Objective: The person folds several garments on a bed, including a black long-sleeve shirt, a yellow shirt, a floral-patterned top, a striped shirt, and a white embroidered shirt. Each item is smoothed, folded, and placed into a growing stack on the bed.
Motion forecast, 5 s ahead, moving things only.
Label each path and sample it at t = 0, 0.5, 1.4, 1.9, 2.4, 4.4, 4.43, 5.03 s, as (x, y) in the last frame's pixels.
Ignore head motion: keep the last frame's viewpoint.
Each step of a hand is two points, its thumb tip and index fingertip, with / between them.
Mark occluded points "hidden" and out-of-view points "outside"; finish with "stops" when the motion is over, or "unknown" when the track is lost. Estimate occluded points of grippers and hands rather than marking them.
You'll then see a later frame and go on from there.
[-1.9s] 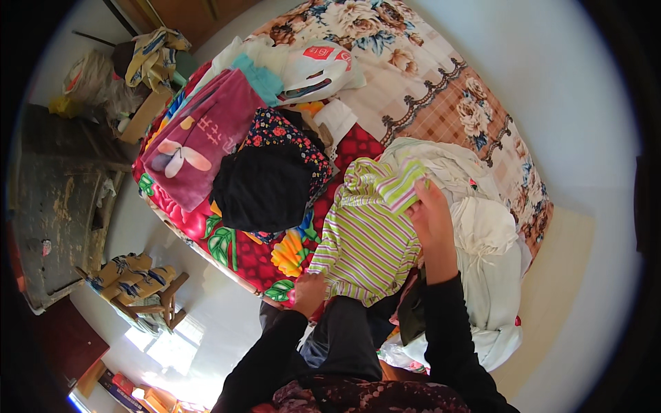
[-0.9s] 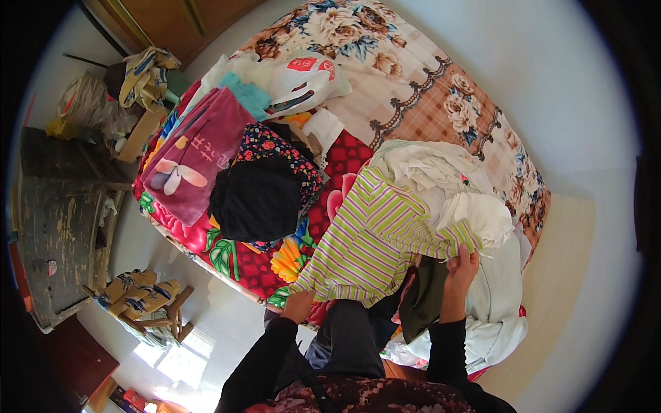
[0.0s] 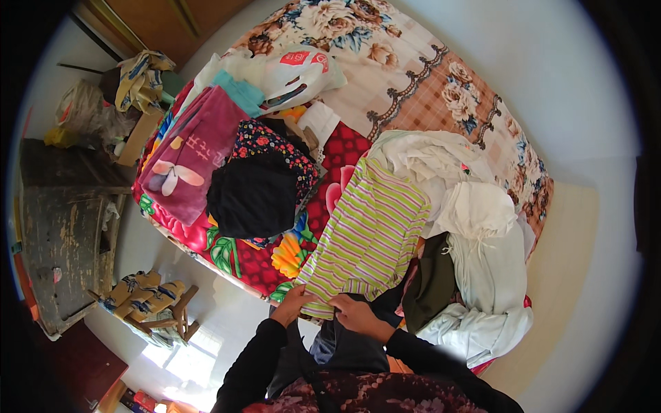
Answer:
green striped shirt: (367, 235) (365, 232) (370, 228) (367, 228) (367, 228) (352, 227) stops
left hand: (315, 296)/(317, 289) (286, 299)/(286, 300) (391, 298)/(390, 281) (363, 289)/(358, 268) (361, 294)/(364, 286) (340, 269)/(349, 272) (340, 272)/(350, 275) (336, 279)/(347, 279)
right hand: (338, 311)/(332, 302) (396, 275)/(403, 276) (405, 277)/(397, 279) (419, 291)/(411, 291) (455, 280)/(441, 281) (346, 288)/(348, 283) (344, 292)/(345, 287) (370, 194)/(369, 196)

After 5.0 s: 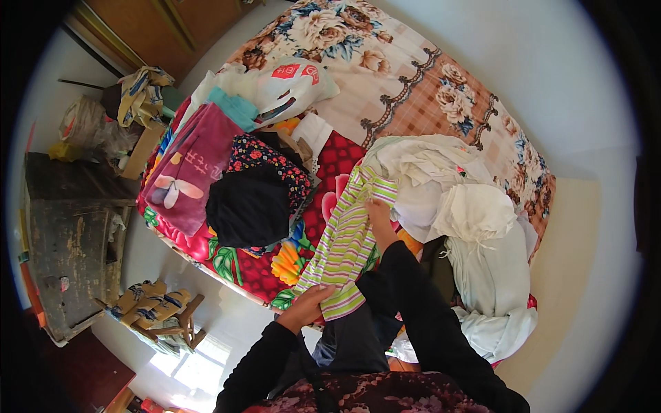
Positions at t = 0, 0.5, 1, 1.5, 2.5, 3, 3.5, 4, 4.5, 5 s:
green striped shirt: (346, 237) (350, 237) (347, 241) (347, 237) (347, 238) (349, 240) (348, 243) (325, 280) (347, 250) (338, 246)
left hand: (330, 285)/(342, 285) (315, 294)/(323, 295) (320, 308)/(321, 302) (300, 305)/(298, 303) (292, 296)/(288, 288) (308, 305)/(312, 297) (314, 312)/(318, 301) (292, 346)/(296, 336) (321, 252)/(325, 257) (293, 296)/(294, 298)
right hand: (364, 201)/(364, 203) (378, 221)/(375, 221) (355, 252)/(358, 256) (346, 292)/(348, 291) (337, 293)/(338, 292) (331, 303)/(329, 296) (326, 315)/(323, 306) (304, 349)/(302, 350) (375, 260)/(358, 264) (337, 278)/(335, 280)

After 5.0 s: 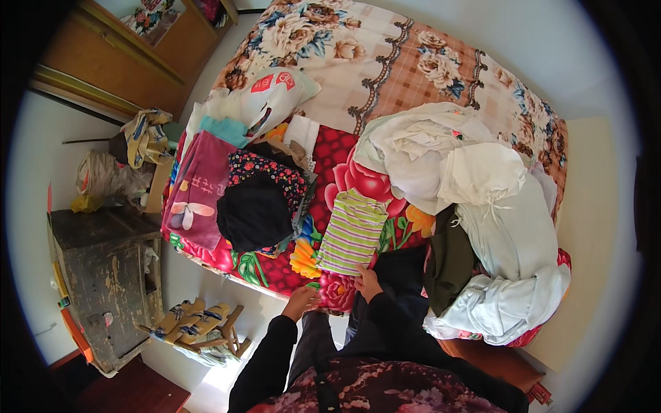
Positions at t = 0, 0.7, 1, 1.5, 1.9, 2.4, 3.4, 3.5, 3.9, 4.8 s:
green striped shirt: (352, 233) (348, 242) (330, 281) (262, 218) (256, 211) (257, 196) (257, 203) stops
left hand: (316, 288)/(318, 290) (334, 267)/(336, 258) (328, 268)/(330, 259) (248, 235)/(249, 211) (257, 247)/(257, 241) (267, 219)/(257, 190) (288, 285)/(285, 277) (282, 281)/(279, 274) (281, 282)/(278, 279) (261, 331)/(261, 322)
right hand: (358, 264)/(357, 267) (353, 275)/(349, 272) (351, 292)/(343, 287) (296, 261)/(292, 257) (373, 291)/(366, 292) (425, 328)/(422, 328) (413, 320)/(410, 321) (417, 317)/(414, 319) (434, 301)/(431, 301) (457, 167)/(464, 151)

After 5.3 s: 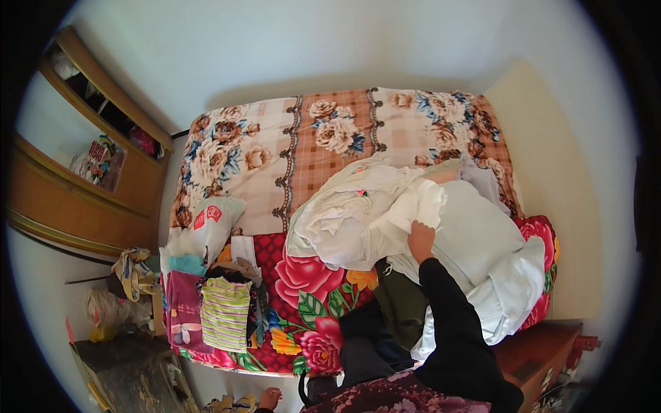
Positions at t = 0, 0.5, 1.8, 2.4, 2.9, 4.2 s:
white cloth with bird embroidery: (343, 227) (343, 227) (343, 227) (341, 225) (345, 263) (286, 372)
cream ruffled cloth with ties: (411, 214) (414, 227) (410, 215) (411, 225) stops
left hand: (277, 392)/(278, 391) (274, 384)/(275, 384) outside (293, 411)/(291, 407) (288, 383)/(288, 383) (262, 398)/(274, 383)
right hand: (413, 233)/(414, 230) (426, 269)/(426, 266) (384, 197)/(386, 199) (390, 206)/(391, 206) (355, 313)/(357, 313) (291, 368)/(271, 343)

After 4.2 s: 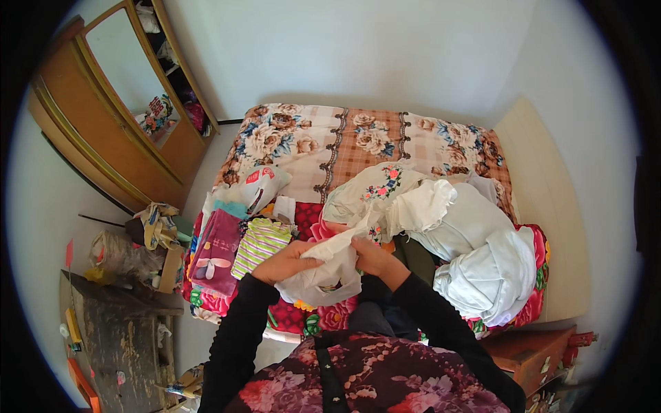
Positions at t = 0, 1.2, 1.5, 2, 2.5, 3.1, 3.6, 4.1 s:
white cloth with bird embroidery: (330, 266) (337, 237) (323, 229) (339, 200) (339, 271) (328, 278) (330, 301) (331, 301)
left hand: (319, 263)/(330, 254) (285, 238)/(286, 226) (250, 218)/(255, 207) (246, 225)/(253, 208) (296, 328)/(301, 322) (280, 331)/(286, 320) (282, 355)/(287, 347) (283, 357)/(287, 350)
right hand: (349, 236)/(330, 229) (353, 184)/(355, 193) (374, 161)/(374, 166) (418, 182)/(420, 182) (401, 301)/(399, 298) (402, 312)/(399, 309) (396, 347)/(394, 344) (400, 349)/(398, 346)

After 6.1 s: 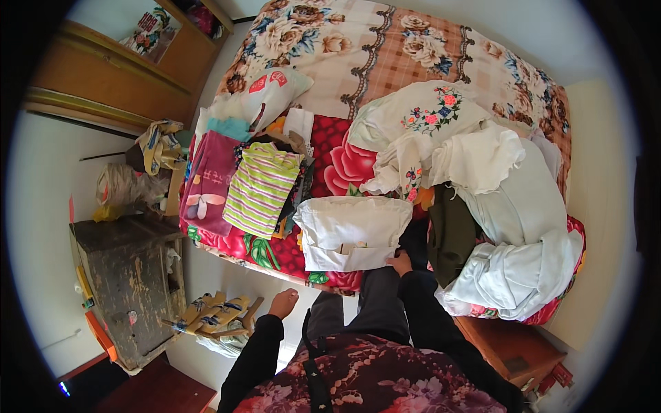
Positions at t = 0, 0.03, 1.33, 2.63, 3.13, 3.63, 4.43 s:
white cloth with bird embroidery: (351, 232) (351, 232) (352, 231) (358, 257) (355, 242) (351, 235) (345, 271)
left hand: (298, 296)/(297, 294) (297, 296)/(296, 295) (336, 258)/(350, 262) (316, 294)/(318, 293) (303, 261)/(303, 258) (308, 275)/(313, 277) (319, 277)/(342, 278)
right hand: (387, 260)/(394, 253) (386, 260)/(392, 255) (374, 248)/(373, 234) (405, 278)/(405, 276) (406, 243)/(411, 237) (369, 226)/(370, 211) (346, 276)/(344, 270)

